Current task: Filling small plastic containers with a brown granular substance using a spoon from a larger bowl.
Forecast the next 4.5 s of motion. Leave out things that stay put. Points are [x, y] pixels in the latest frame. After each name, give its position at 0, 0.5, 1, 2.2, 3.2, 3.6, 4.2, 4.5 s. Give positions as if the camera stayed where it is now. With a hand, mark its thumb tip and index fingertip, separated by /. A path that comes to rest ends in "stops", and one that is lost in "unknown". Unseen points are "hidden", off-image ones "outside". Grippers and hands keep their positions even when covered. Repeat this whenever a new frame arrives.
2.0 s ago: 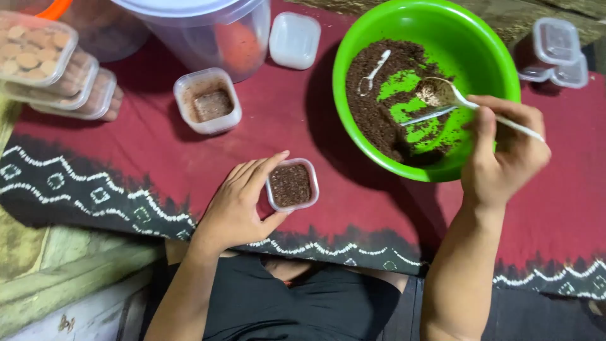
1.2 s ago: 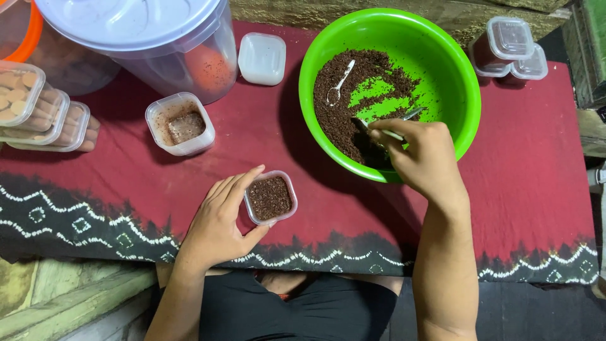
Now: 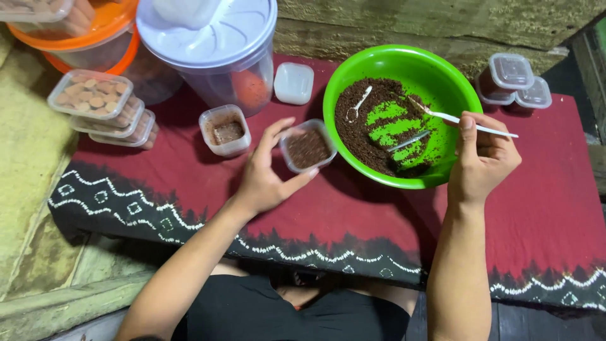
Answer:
small clear square container of brown granules: [308, 147] [367, 111] [368, 125] [368, 127] [346, 107] [344, 103] [338, 99] [337, 99]
long white plastic spoon: [456, 120] [465, 121] [401, 136] [394, 145] [453, 119] [441, 115] [409, 82] [389, 104]
left hand: [314, 172]/[291, 121] [371, 138]/[352, 87] [370, 150]/[347, 90] [369, 153]/[337, 94] [355, 129]/[307, 82] [357, 125]/[312, 79] [351, 119]/[305, 77] [350, 118]/[304, 76]
right hand: [466, 116]/[467, 117] [478, 121]/[478, 120] [401, 140]/[398, 144] [398, 146]/[400, 150] [458, 118]/[458, 115] [440, 119]/[437, 112] [405, 80]/[406, 78] [381, 104]/[383, 103]

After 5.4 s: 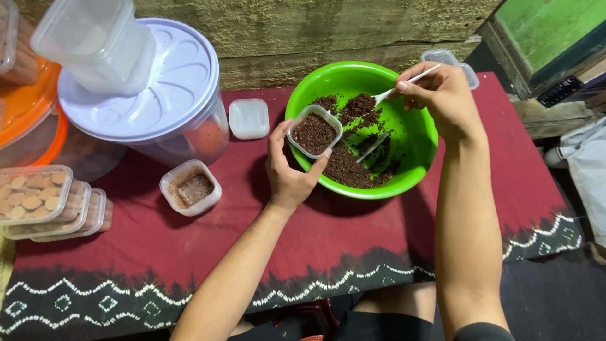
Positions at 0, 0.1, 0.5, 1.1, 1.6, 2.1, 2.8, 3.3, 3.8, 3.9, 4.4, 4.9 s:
long white plastic spoon: [395, 90] [396, 87] [395, 76] [377, 90] [356, 98] [336, 133] [341, 144] [349, 129] [342, 143] [342, 145] [349, 125] [344, 146]
left hand: [326, 152]/[287, 122] [326, 152]/[288, 123] [328, 153]/[293, 118] [330, 156]/[295, 121] [330, 155]/[296, 121] [330, 154]/[291, 122] [328, 159]/[289, 124] [330, 158]/[291, 124] [330, 161]/[292, 125] stops
right hand: [396, 87]/[400, 84] [398, 84]/[402, 81] [397, 73]/[403, 70] [375, 89]/[382, 86] [351, 104]/[360, 100] [344, 139]/[333, 138] [351, 152]/[337, 152] [364, 132]/[352, 137] [355, 148]/[346, 150] [355, 149]/[348, 152] [361, 125]/[352, 131] [359, 149]/[349, 151]

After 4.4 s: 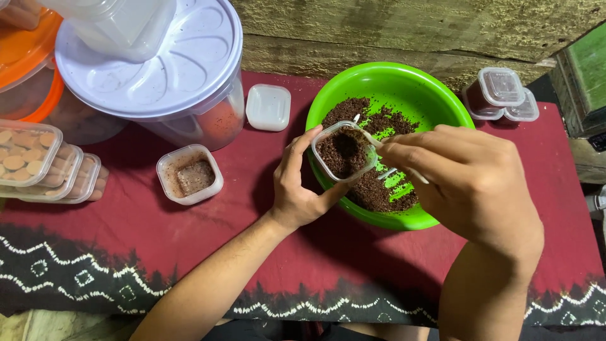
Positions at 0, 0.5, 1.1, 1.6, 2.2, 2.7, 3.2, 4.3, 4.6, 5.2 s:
small clear square container of brown granules: [344, 152] [345, 152] [344, 152] [346, 154] [348, 155] [339, 157] [331, 164] [345, 159] [360, 156] [405, 122]
long white plastic spoon: [383, 149] [371, 177] [379, 155] [377, 157] [381, 151] [383, 155] [387, 159] [392, 157] [421, 154] [463, 124]
left hand: [350, 178]/[314, 130] [352, 183]/[315, 131] [352, 177]/[316, 131] [355, 177]/[320, 132] [354, 180]/[322, 133] [348, 180]/[314, 130] [338, 190]/[306, 137] [352, 185]/[320, 140] [366, 182]/[333, 136] [393, 154]/[394, 90]
right hand: [397, 152]/[384, 156] [390, 186]/[376, 183] [396, 157]/[384, 160] [401, 152]/[381, 160] [401, 150]/[381, 146] [394, 159]/[380, 153] [388, 167]/[383, 157] [402, 150]/[385, 156] [432, 149]/[418, 153] [471, 125]/[464, 122]

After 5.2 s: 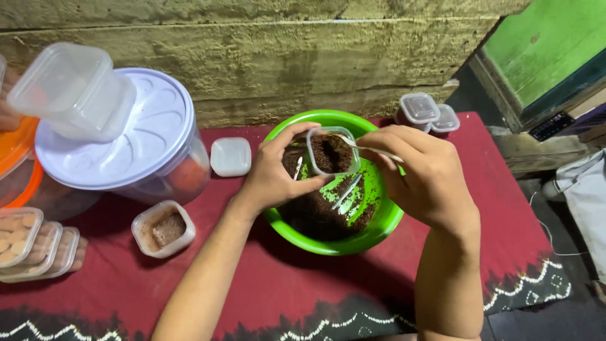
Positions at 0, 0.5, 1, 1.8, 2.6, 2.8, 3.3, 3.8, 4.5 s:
small clear square container of brown granules: [332, 152] [340, 149] [333, 147] [275, 197] [289, 201] stops
long white plastic spoon: [362, 148] [365, 129] [356, 139] [308, 190] [314, 221] [317, 221] [314, 216] [315, 223] [317, 224]
left hand: [329, 178]/[318, 129] [339, 174]/[330, 129] [335, 172]/[320, 126] [295, 217]/[257, 187] [307, 219]/[269, 191] [308, 219]/[269, 192] [310, 222]/[268, 196] [313, 226]/[271, 196] [311, 221]/[271, 199]
right hand: [368, 148]/[362, 146] [378, 132]/[370, 132] [369, 137]/[357, 142] [311, 189]/[305, 191] [308, 224]/[309, 225] [311, 223]/[312, 223] [312, 220]/[307, 219] [311, 231]/[308, 227] [312, 229]/[312, 226]

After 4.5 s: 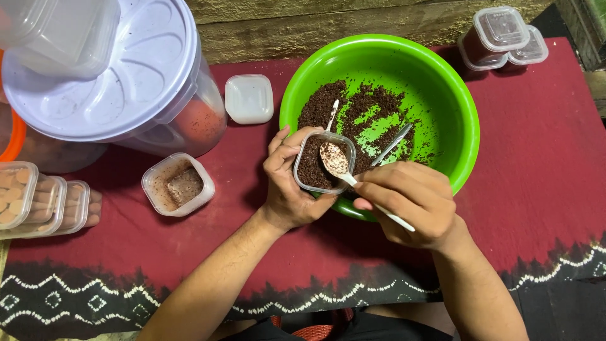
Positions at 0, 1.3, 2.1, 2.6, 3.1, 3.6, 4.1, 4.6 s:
small clear square container of brown granules: [324, 163] [329, 168] [328, 178] [334, 190] [333, 189] [335, 187] stops
long white plastic spoon: [363, 189] [379, 187] [380, 194] [380, 198] [370, 206] [381, 203] [375, 195] [389, 200]
left hand: [348, 182]/[300, 155] [354, 187]/[305, 163] [355, 205]/[309, 160] [359, 232]/[323, 169] [353, 229]/[320, 167] [355, 227]/[322, 166] [355, 227]/[321, 162] [357, 218]/[323, 161]
right hand: [356, 197]/[355, 192] [378, 188]/[377, 190] [382, 207]/[373, 195] [375, 214]/[369, 196] [365, 223]/[359, 211] [379, 220]/[371, 205] [370, 207]/[364, 197] [384, 213]/[376, 203]

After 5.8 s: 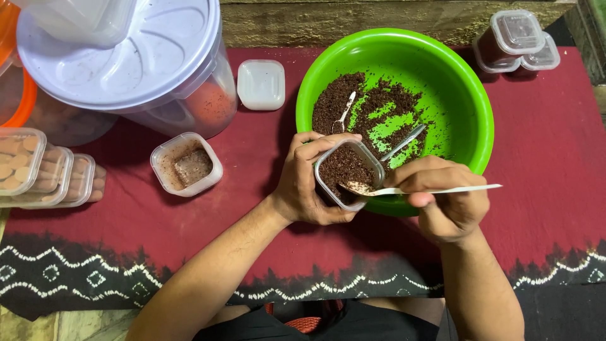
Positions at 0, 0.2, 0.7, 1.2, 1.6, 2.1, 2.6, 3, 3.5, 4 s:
long white plastic spoon: [413, 190] [404, 188] [407, 180] [406, 173] [413, 171] [411, 168] [408, 168] [412, 171] [402, 177] [399, 181]
right hand: [414, 199]/[400, 191] [404, 196]/[392, 189] [413, 180]/[398, 182] [411, 169]/[399, 177] [418, 168]/[402, 175] [414, 165]/[402, 172] [414, 167]/[403, 173] [419, 172]/[406, 176] [410, 180]/[398, 180] [407, 185]/[396, 184]

